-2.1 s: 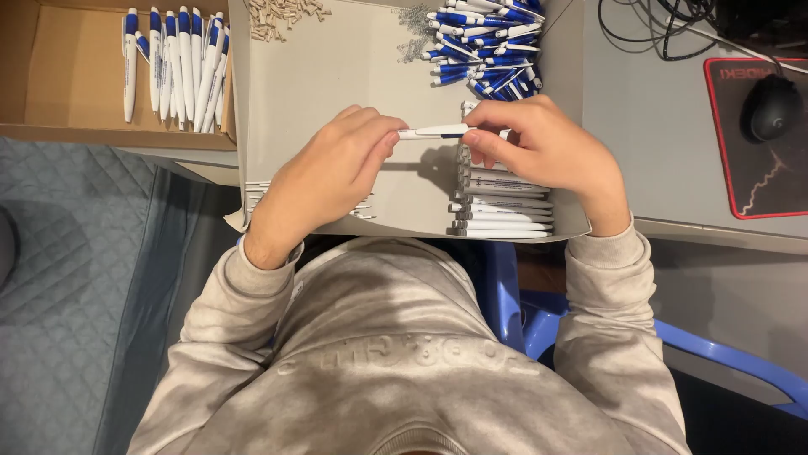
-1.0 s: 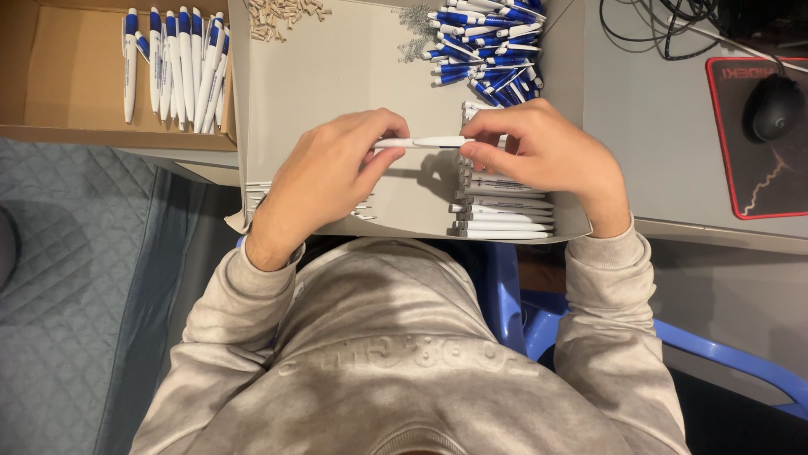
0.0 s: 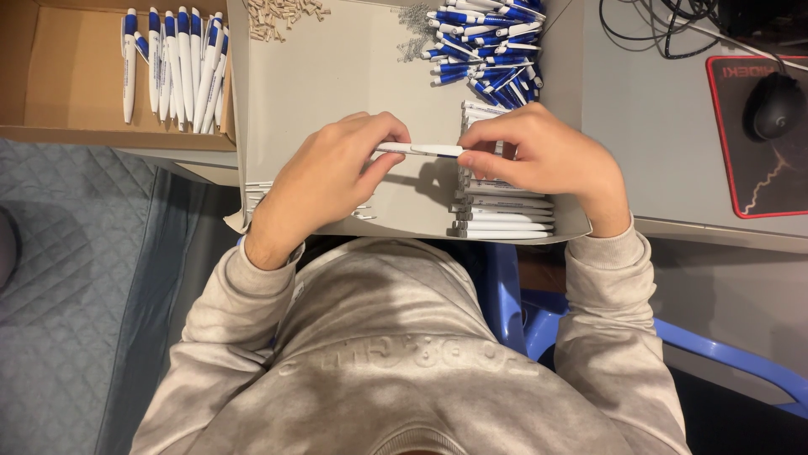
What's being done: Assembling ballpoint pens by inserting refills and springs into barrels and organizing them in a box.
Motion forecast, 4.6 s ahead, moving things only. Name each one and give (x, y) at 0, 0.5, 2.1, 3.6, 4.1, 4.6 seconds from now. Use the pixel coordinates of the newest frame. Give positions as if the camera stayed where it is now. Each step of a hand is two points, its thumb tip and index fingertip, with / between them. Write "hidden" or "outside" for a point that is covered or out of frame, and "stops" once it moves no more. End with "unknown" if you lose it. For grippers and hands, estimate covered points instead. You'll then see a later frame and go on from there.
left hand: (396, 154)/(403, 143) (407, 142)/(425, 138) (272, 103)/(266, 96) unknown
right hand: (464, 157)/(459, 166) (469, 153)/(463, 165) (465, 164)/(463, 172) (467, 169)/(463, 174) (475, 145)/(470, 150) (481, 135)/(482, 145)

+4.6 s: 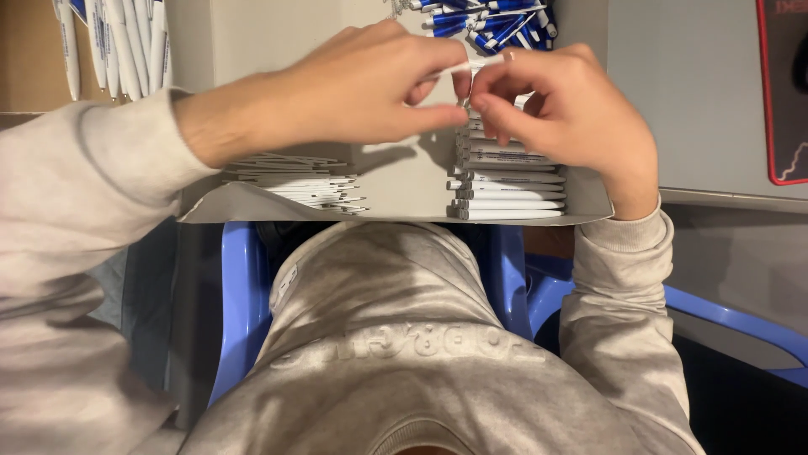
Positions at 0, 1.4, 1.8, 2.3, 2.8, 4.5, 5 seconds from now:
thin white ink refill: (457, 68) (428, 94) (421, 80) (361, 101) (368, 104) hidden hidden
small metal spring: hidden (462, 91) (468, 86) (395, 102) (402, 107) hidden hidden
left hand: (459, 116)/(434, 99) (436, 106)/(431, 98) (425, 85)/(405, 93) (365, 103)/(360, 99) (371, 106)/(367, 98) unknown
right hand: (479, 98)/(481, 111) (475, 90)/(482, 95) (480, 127)/(476, 127) (495, 150)/(476, 141) (491, 125)/(476, 113) (421, 135)/(420, 116) (417, 142)/(408, 130)

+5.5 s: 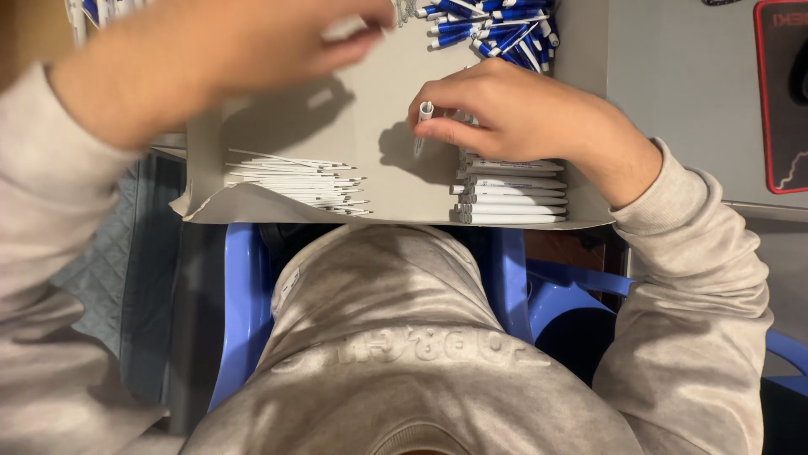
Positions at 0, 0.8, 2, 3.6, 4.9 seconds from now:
white pen barrel: (422, 129) (427, 123) (420, 131) (419, 138) (449, 115)
blue pen top with white clip: hidden hidden hidden (405, 7) (383, 100)
left hand: (373, 37)/(377, 30) (401, 89)/(412, 93) (421, 103)/(436, 69) (398, 27)/(387, 33) (381, 112)/(389, 88)
right hand: (420, 135)/(424, 134) (425, 137)/(414, 125) (417, 142)/(421, 136) (421, 149)/(417, 147) (426, 123)/(437, 121)

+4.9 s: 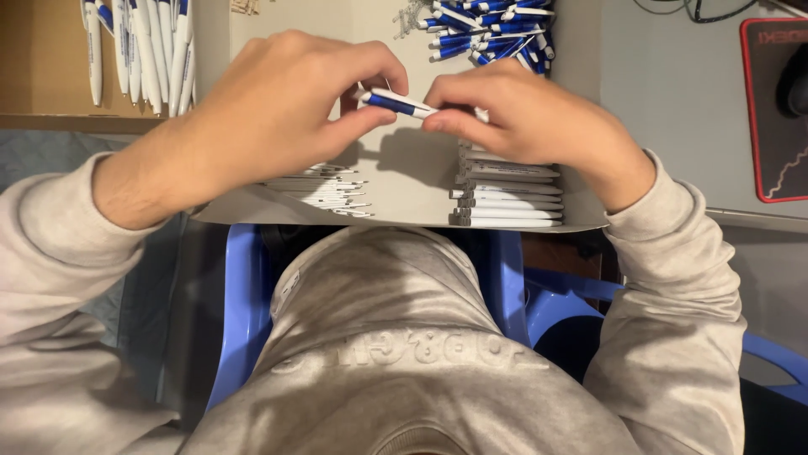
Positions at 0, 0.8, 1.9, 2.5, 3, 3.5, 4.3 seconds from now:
white pen barrel: (452, 118) (443, 140) (440, 122) (441, 126) stops
blue pen top with white clip: (389, 102) hidden (367, 122) (369, 126) stops
left hand: (386, 114)/(394, 91) (376, 144)/(374, 140) (354, 130)/(367, 107) (351, 135)/(373, 110) (352, 132)/(370, 107) (355, 136)/(373, 111) (359, 136)/(376, 113)
right hand: (430, 125)/(440, 124) (493, 144)/(491, 127) (493, 130)/(482, 118) (498, 129)/(487, 126) (499, 132)/(492, 125) (496, 136)/(496, 126) (500, 131)/(494, 134)

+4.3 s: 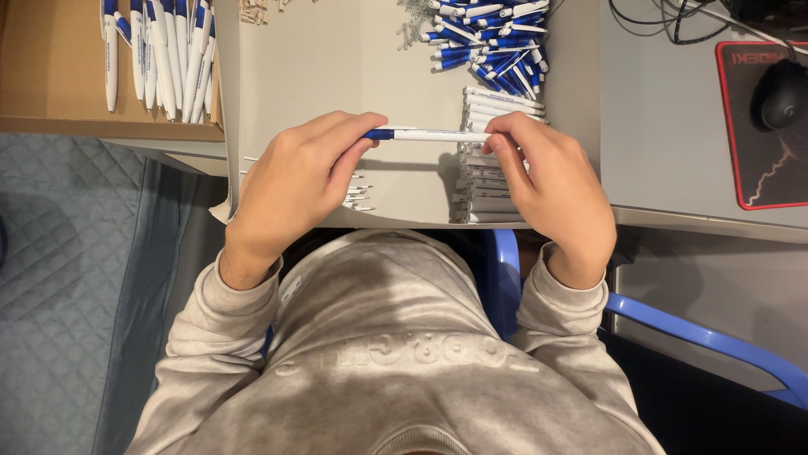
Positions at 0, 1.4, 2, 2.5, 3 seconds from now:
right hand: (498, 138)/(492, 142) (487, 150)/(492, 137) stops

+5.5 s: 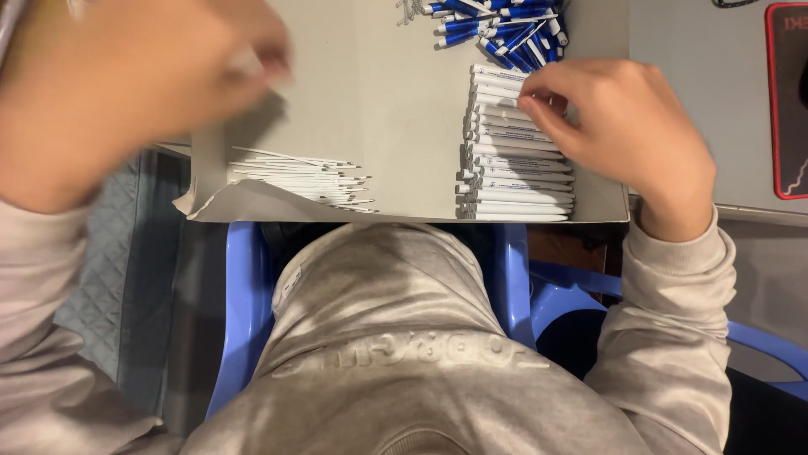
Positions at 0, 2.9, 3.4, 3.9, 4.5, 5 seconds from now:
left hand: (282, 89)/(272, 100) (340, 24)/(326, 26) unknown
right hand: (534, 101)/(532, 102) (506, 39)/(513, 47) unknown

